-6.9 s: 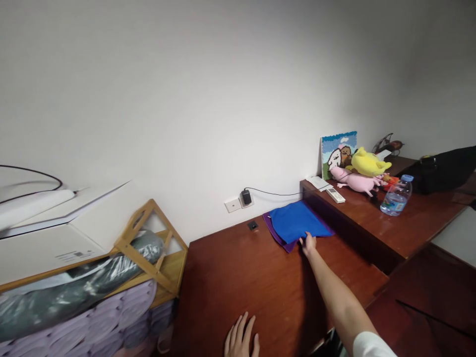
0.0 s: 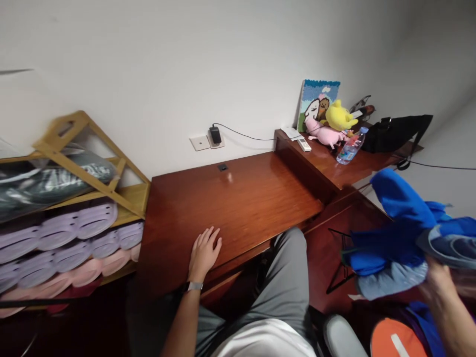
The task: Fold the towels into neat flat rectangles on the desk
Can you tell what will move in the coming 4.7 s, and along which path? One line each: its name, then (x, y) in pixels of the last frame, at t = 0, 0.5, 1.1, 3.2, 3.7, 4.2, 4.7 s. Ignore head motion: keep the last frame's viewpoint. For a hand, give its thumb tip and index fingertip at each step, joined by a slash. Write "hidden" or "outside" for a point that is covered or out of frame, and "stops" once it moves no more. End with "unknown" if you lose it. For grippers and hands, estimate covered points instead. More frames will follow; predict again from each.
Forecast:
bundle of bright blue towels: (398, 230) (259, 136) (180, 179) stops
gray-blue towel with white lettering: (420, 263) (255, 170) (193, 181) (178, 227) (171, 243) (225, 239) (228, 237)
left hand: (219, 239)/(219, 230) (216, 243)/(219, 232) (218, 252)/(221, 235) (59, 232)/(61, 235) outside (147, 221)/(147, 228) (150, 221)/(153, 229)
right hand: (407, 242)/(415, 232) (244, 163)/(254, 147) (205, 205)/(202, 204) (252, 146)/(253, 149) (318, 148)/(317, 146) (278, 175)/(277, 176) (276, 195)/(275, 192)

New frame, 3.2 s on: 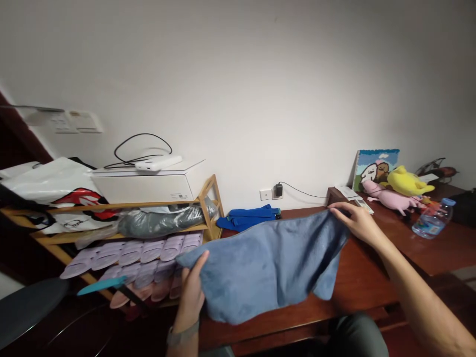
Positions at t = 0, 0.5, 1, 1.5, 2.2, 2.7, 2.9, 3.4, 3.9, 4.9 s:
gray-blue towel with white lettering: (266, 266) (269, 280) (284, 291) (284, 291) (286, 286) (286, 286) (286, 286) (286, 286) (288, 283) (286, 281)
left hand: (209, 249)/(203, 250) (172, 285)/(171, 266) (230, 252)/(228, 258) (229, 251)/(227, 259) (234, 259)/(234, 251) (234, 259)/(235, 250) (259, 253)/(260, 245) (247, 256)/(247, 248) (244, 253)/(242, 245) (230, 258)/(229, 250)
right hand: (331, 209)/(328, 210) (399, 220)/(394, 215) (339, 232)/(337, 232) (335, 254)/(333, 249) (320, 250)/(317, 242) (317, 248)/(316, 241) (299, 248)/(296, 240) (321, 246)/(320, 240) (321, 244)/(321, 236) (330, 242)/(333, 236)

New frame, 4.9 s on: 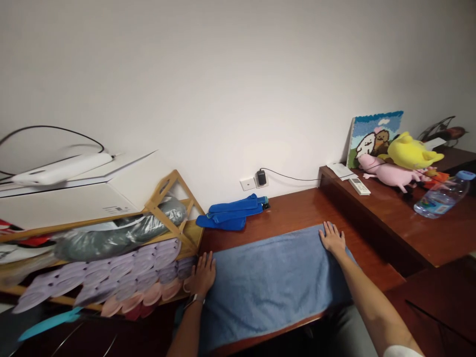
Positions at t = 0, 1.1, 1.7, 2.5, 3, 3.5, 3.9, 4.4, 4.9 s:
left hand: (212, 262)/(211, 253) (218, 262)/(215, 253) (211, 311)/(211, 290) (214, 299)/(211, 286) (213, 286)/(213, 274) (219, 262)/(216, 251) (218, 264)/(211, 254) (216, 261)/(212, 252) (212, 306)/(212, 287)
right hand: (321, 230)/(325, 222) (323, 232)/(325, 224) (303, 270)/(300, 256) (348, 267)/(347, 253) (347, 266)/(347, 253) (325, 236)/(324, 227) (323, 235)/(325, 227) (325, 234)/(328, 226) (340, 267)/(337, 251)

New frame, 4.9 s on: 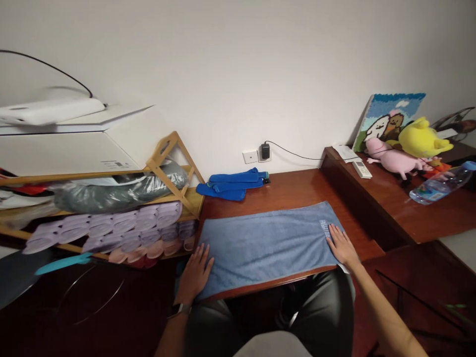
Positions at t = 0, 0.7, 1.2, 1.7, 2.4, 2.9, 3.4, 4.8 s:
gray-blue towel with white lettering: (268, 247) (268, 247) (268, 247) (268, 247) (271, 248) (269, 244) (273, 244) (228, 265)
left hand: (211, 263)/(210, 248) (211, 256)/(214, 243) (213, 228)/(216, 221) (213, 225)/(211, 216) (215, 220)/(214, 214) unknown
right hand: (329, 240)/(328, 228) (326, 238)/(325, 227) (322, 211)/(320, 205) (317, 210)/(320, 203) (324, 205)/(323, 202) (323, 204)/(322, 204) (326, 196)/(325, 198) (207, 228)/(204, 227)

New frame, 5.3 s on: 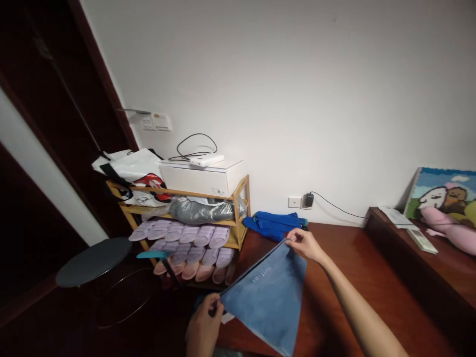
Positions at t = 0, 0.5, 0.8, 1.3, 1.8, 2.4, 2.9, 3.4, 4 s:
gray-blue towel with white lettering: (272, 294) (310, 277) (328, 310) (331, 304) (340, 302) (318, 299) (314, 295) stops
left hand: (217, 304)/(221, 300) (250, 252)/(247, 249) (266, 253)/(261, 251) (275, 267)/(271, 263) (287, 237)/(283, 236) (286, 245)/(286, 245) (298, 245)/(298, 244) (287, 243)/(290, 239) (286, 241)/(288, 241)
right hand: (285, 243)/(287, 240) (371, 252)/(363, 248) (409, 278)/(398, 271) (411, 297)/(402, 290) (389, 255)/(383, 255) (338, 254)/(333, 253) (321, 245)/(317, 245) (338, 248)/(330, 245) (342, 250)/(337, 248)

